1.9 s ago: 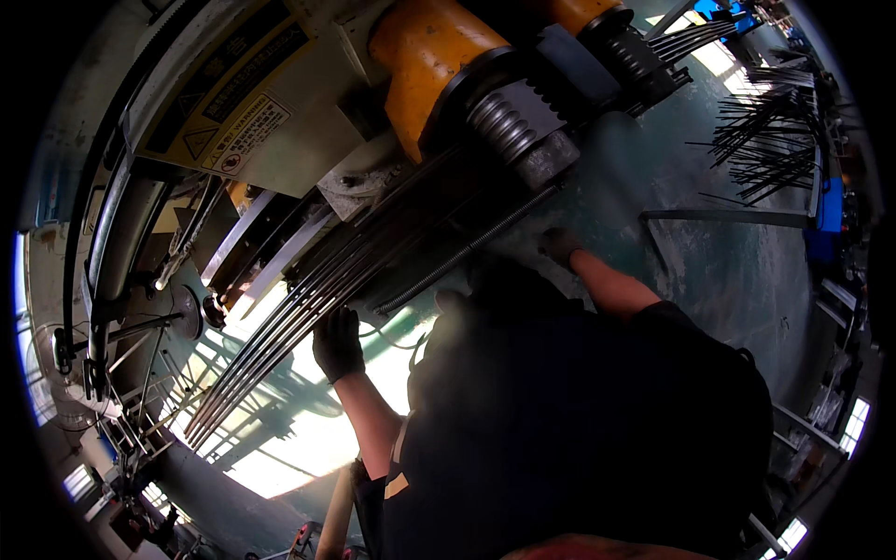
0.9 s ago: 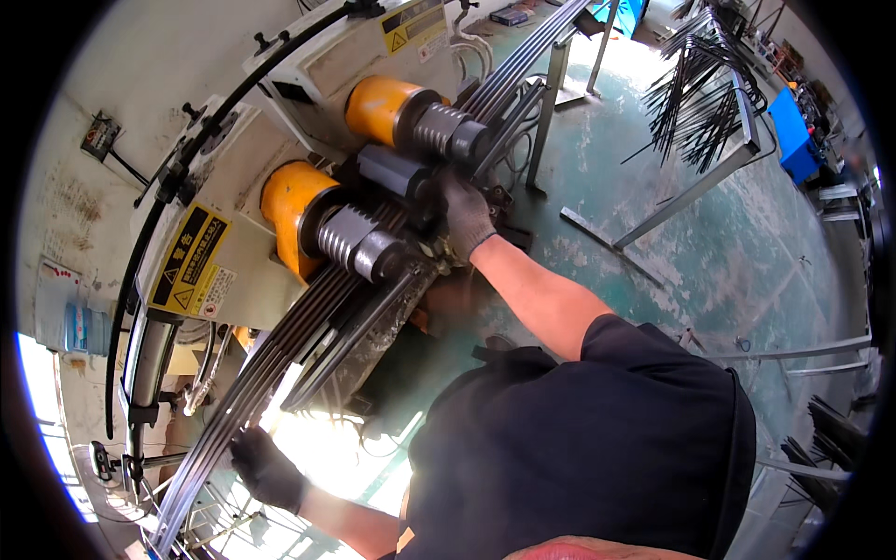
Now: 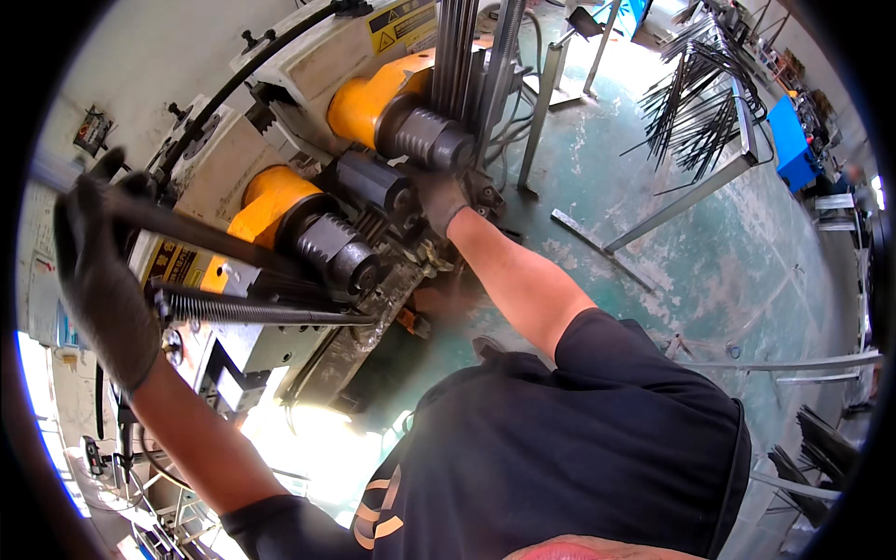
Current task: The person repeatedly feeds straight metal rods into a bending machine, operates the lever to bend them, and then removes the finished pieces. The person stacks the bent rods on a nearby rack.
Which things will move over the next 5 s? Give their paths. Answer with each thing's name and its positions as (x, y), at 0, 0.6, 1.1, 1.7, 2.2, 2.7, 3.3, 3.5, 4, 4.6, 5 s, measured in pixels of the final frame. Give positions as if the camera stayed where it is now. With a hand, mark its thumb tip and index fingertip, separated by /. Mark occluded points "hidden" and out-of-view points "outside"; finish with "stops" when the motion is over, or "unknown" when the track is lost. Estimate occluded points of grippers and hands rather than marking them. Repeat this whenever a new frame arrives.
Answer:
bundle of dark metal rods: (266, 259) (237, 224) (236, 224) (232, 221) (241, 250) (252, 262) (262, 267) (278, 281) (665, 236) (739, 147) (738, 124)
left hand: (101, 211)/(86, 167) (164, 119)/(145, 119) (164, 117)/(141, 118) (131, 100)/(128, 89) (147, 172)/(141, 152) (135, 187)/(128, 162) (135, 194)/(134, 172) (102, 232)/(100, 210) (333, 453)/(309, 425) (642, 262)/(636, 252) (632, 269)/(621, 266)
right hand: (401, 161)/(405, 163) (396, 162)/(396, 173) (395, 161)/(398, 173) (397, 165)/(400, 170) (404, 185)/(403, 192) (396, 192)/(390, 191) (393, 199)/(389, 196) (396, 198)/(390, 192) (636, 209)/(632, 214) (751, 142)/(750, 140) (722, 120)/(725, 116)

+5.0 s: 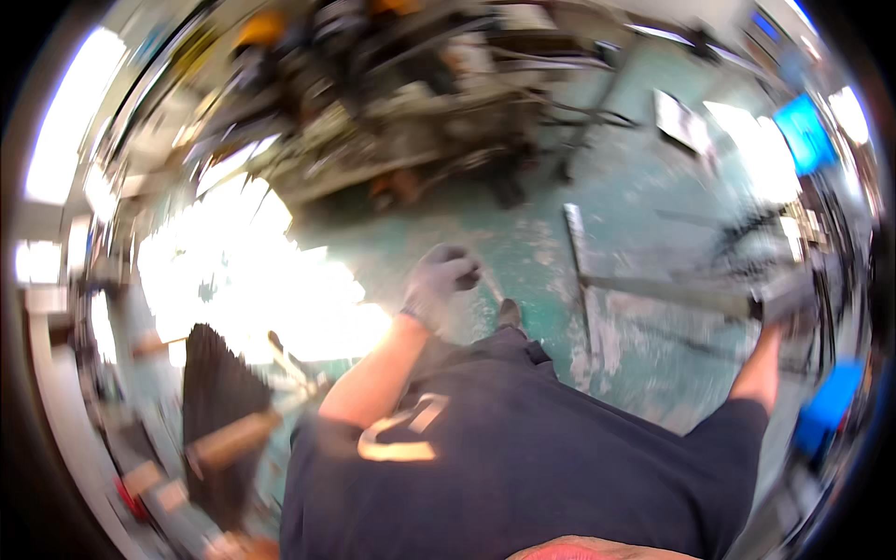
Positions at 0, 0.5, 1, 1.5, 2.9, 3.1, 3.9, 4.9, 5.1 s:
bundle of dark metal rods: hidden hidden hidden hidden (221, 438) (223, 430) (220, 360) (241, 161) (250, 152)
left hand: (466, 261)/(469, 252) (239, 381)/(232, 375) (197, 455)/(193, 455) (194, 460)/(193, 457) (234, 419)/(236, 417) (229, 426)/(230, 417) (170, 378)/(170, 374) (160, 211)/(166, 205) (173, 197)/(174, 191)
right hand: (784, 268)/(792, 270) (445, 287)/(450, 274) (283, 342)/(280, 327) (255, 415)/(238, 406) (230, 396)/(237, 381) (233, 368)/(238, 348) (373, 204)/(379, 205) (360, 96)/(358, 94) (348, 97)/(354, 95)

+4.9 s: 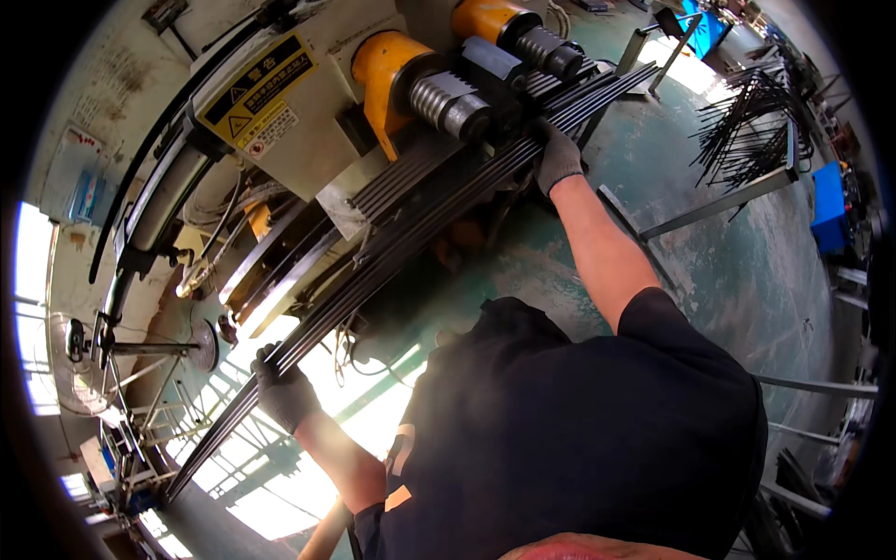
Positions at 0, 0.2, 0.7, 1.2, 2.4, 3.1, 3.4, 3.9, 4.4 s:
bundle of dark metal rods: (420, 228) (423, 218) (405, 185) (398, 193) (412, 185) (327, 244) (304, 270) (289, 284) (335, 252)
left hand: (251, 366)/(259, 352) (263, 337)/(259, 328) (281, 287)/(290, 273) (252, 307)/(257, 293) (283, 269)/(293, 252) (213, 384)/(220, 366) (192, 418)/(195, 406) (198, 407)/(190, 395) (191, 408)/(192, 398)
right hand: (541, 125)/(535, 124) (534, 126)/(528, 125) (515, 99)/(504, 101) (515, 95)/(502, 102) (553, 180)/(546, 189) (540, 223)/(537, 235) (537, 266)/(534, 278) (508, 266)/(507, 277) (505, 284)/(508, 293)

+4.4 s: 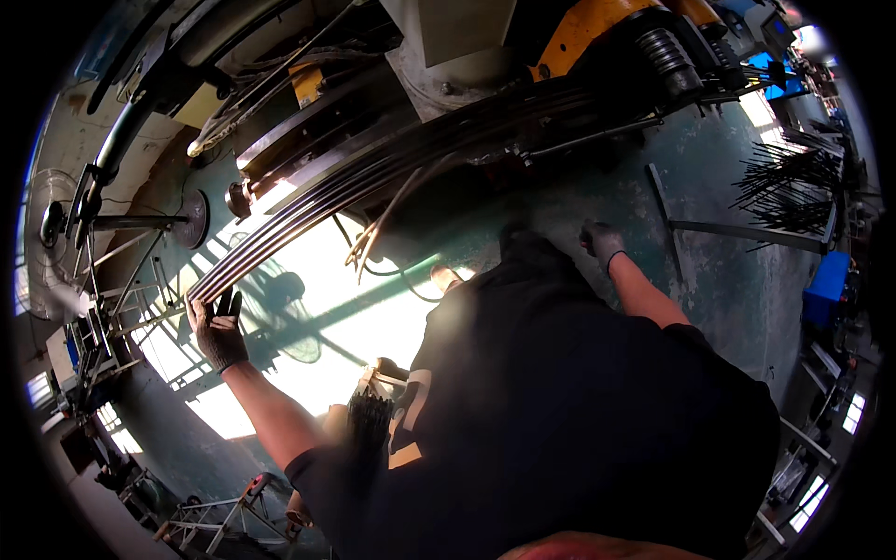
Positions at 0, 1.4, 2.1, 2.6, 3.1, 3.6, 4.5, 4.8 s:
bundle of dark metal rods: (462, 133) (539, 91) (551, 69) (547, 40) outside outside outside outside
left hand: (193, 298)/(192, 283) (432, 210)/(433, 201) (336, 120)/(339, 91) unknown
right hand: (586, 225)/(584, 235) (631, 174)/(631, 175) (694, 85)/(681, 77) (687, 54)/(676, 50) (680, 54)/(669, 53) (678, 53)/(670, 51) stops

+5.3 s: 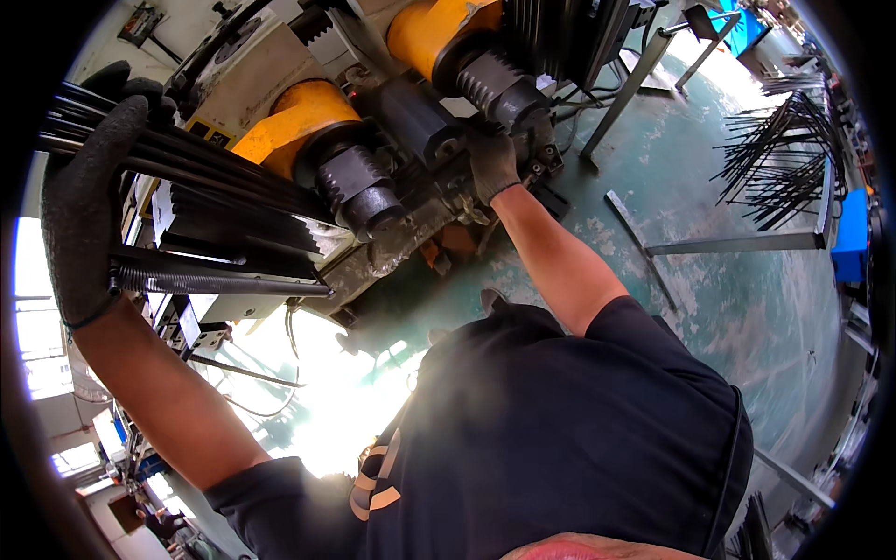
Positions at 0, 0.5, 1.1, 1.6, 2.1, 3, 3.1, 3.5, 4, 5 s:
bundle of dark metal rods: (259, 189) (254, 204) (261, 208) (706, 271) (817, 222) hidden hidden hidden hidden hidden
left hand: (131, 112)/(138, 84) (130, 121)/(130, 92) (101, 157)/(101, 123) (350, 431)/(352, 405) (672, 302)/(664, 289) (456, 554)/(444, 555) outside outside outside outside
right hand: (462, 127)/(457, 127) (456, 140)/(449, 132) (453, 146)/(451, 141) (721, 241)/(717, 243) (817, 204)/(824, 201) (583, 341)/(579, 323) (535, 375)/(527, 357) (447, 504)/(416, 497) (436, 519)/(415, 517) (423, 534)/(421, 523)

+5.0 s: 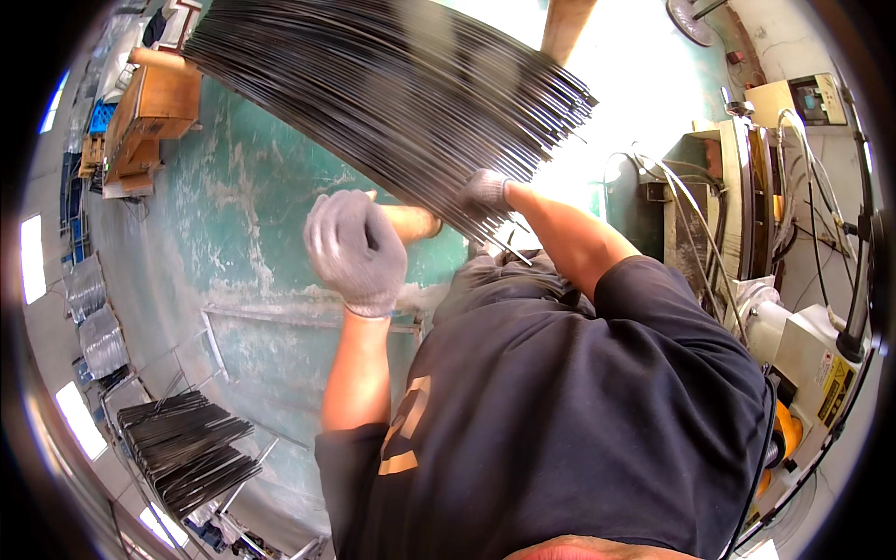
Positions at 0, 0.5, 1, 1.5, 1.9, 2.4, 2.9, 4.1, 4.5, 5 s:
bundle of dark metal rods: (385, 140) (419, 143) (499, 245) (646, 326) (724, 400) (750, 403) (756, 399) (753, 399) (757, 359) (751, 290)
left hand: (371, 208)/(375, 199) (460, 206)/(462, 203) (483, 196)/(491, 204) (682, 253)/(686, 246) (794, 272)/(797, 272) (807, 223)/(810, 229) (783, 285)/(784, 282) (785, 329)/(780, 334) (803, 244)/(801, 254) (758, 54)/(752, 59)
right hand: (458, 196)/(470, 194) (542, 231)/(562, 234) (645, 390)/(648, 403) (654, 431)/(658, 415) (684, 459)/(685, 455) (709, 484)/(704, 477) (723, 470)/(725, 464) (714, 473)/(714, 464) (667, 442)/(665, 436) (628, 404)/(619, 400)

